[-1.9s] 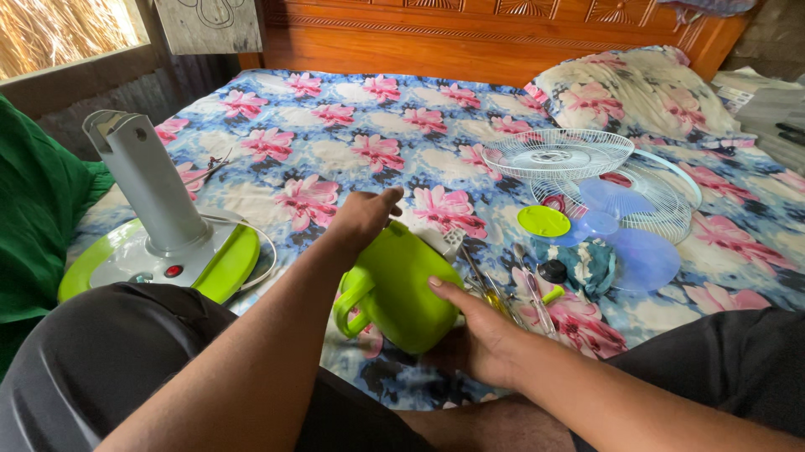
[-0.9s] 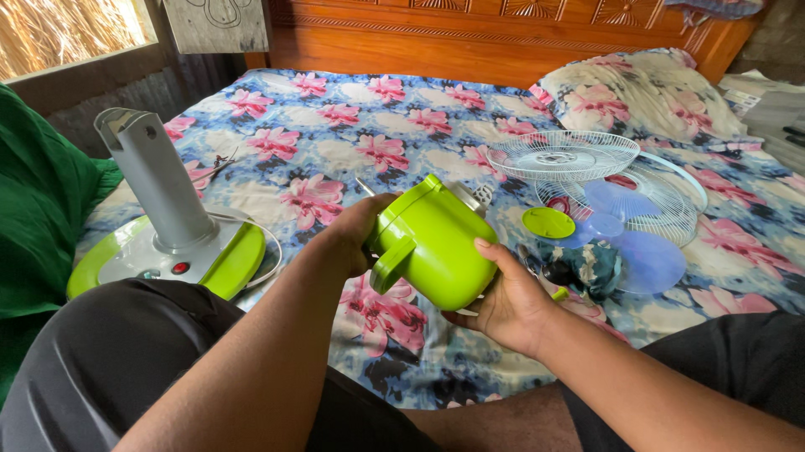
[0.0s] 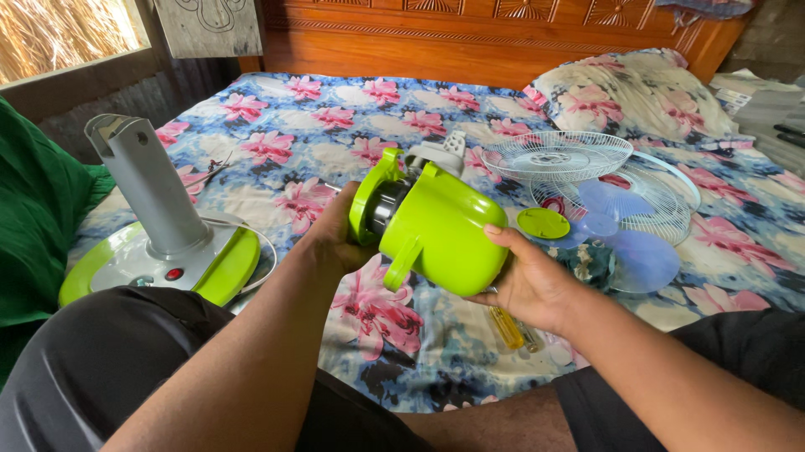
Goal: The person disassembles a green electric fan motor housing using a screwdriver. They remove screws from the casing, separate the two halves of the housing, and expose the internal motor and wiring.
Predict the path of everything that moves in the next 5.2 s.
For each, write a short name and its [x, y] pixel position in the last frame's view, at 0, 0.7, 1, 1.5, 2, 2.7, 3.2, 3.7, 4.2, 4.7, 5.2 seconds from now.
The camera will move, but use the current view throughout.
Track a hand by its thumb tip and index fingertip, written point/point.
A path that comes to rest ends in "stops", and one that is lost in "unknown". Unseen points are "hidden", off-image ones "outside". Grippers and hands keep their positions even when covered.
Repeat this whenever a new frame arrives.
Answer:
green motor cover with handle: [450, 234] [491, 207] [532, 182] [507, 196] [464, 207] [476, 194] stops
black fan motor assembly with green plate and white bracket: [389, 203] [356, 167] [334, 149] [364, 161] [368, 167] [390, 186] [405, 197] stops
left hand: [382, 178]/[401, 187] [310, 155]/[340, 146] [291, 153]/[333, 132] [326, 150]/[361, 133] [332, 165]/[367, 148] [348, 168]/[384, 160] [361, 171]/[396, 170] stops
right hand: [491, 230]/[471, 226] [547, 192]/[505, 209] [600, 182]/[534, 205] [540, 188]/[540, 208] [467, 206]/[480, 160] [508, 205]/[501, 199] [504, 203]/[499, 187] [508, 195]/[496, 183] [505, 198]/[490, 184] [520, 195]/[513, 178] [509, 189]/[481, 205]

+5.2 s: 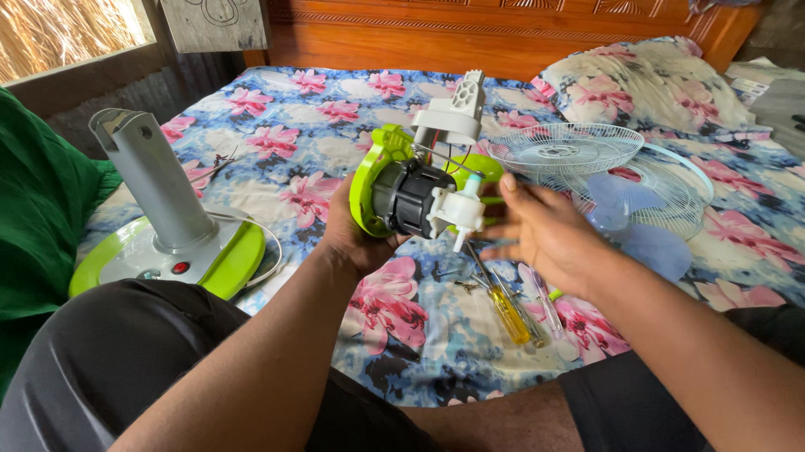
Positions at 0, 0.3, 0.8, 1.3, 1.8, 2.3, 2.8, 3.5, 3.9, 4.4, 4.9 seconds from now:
black fan motor assembly with green plate and white bracket: [411, 195] [413, 203] [426, 242] [436, 263] [437, 263] [431, 247] [424, 237] [425, 238] [440, 238] stops
screwdriver with smoky clear handle: [518, 306] [518, 306] [518, 306] [518, 306] [518, 306] [518, 306] [518, 306] [502, 311] [532, 293] [552, 248] [502, 213]
left hand: [368, 162]/[402, 166] [371, 175]/[403, 175] [407, 196]/[445, 208] [394, 218]/[413, 235] [380, 202]/[364, 207] [475, 281]/[433, 234] [419, 245]/[398, 228] [423, 239]/[399, 235] [450, 258]/[433, 246] [454, 260]/[436, 245] [457, 258]/[434, 243]
right hand: [514, 183]/[486, 199] [473, 217]/[453, 215] [509, 199]/[489, 178] [481, 234]/[465, 195] [473, 226]/[469, 207] [477, 208]/[468, 206] [531, 282]/[536, 292] [506, 321]/[515, 325] [536, 291]/[540, 296] [556, 239]/[564, 242] [534, 184]/[533, 193]

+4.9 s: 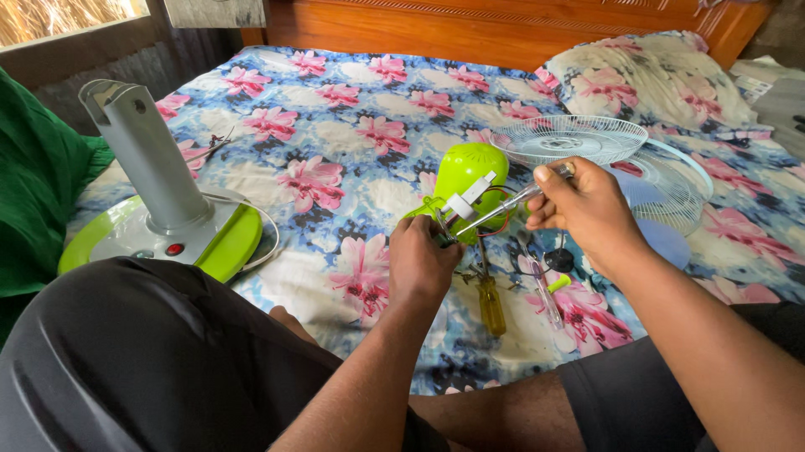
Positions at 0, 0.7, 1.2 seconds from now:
right hand: [542, 174]/[540, 184] [534, 179]/[533, 186] [526, 171]/[529, 188]

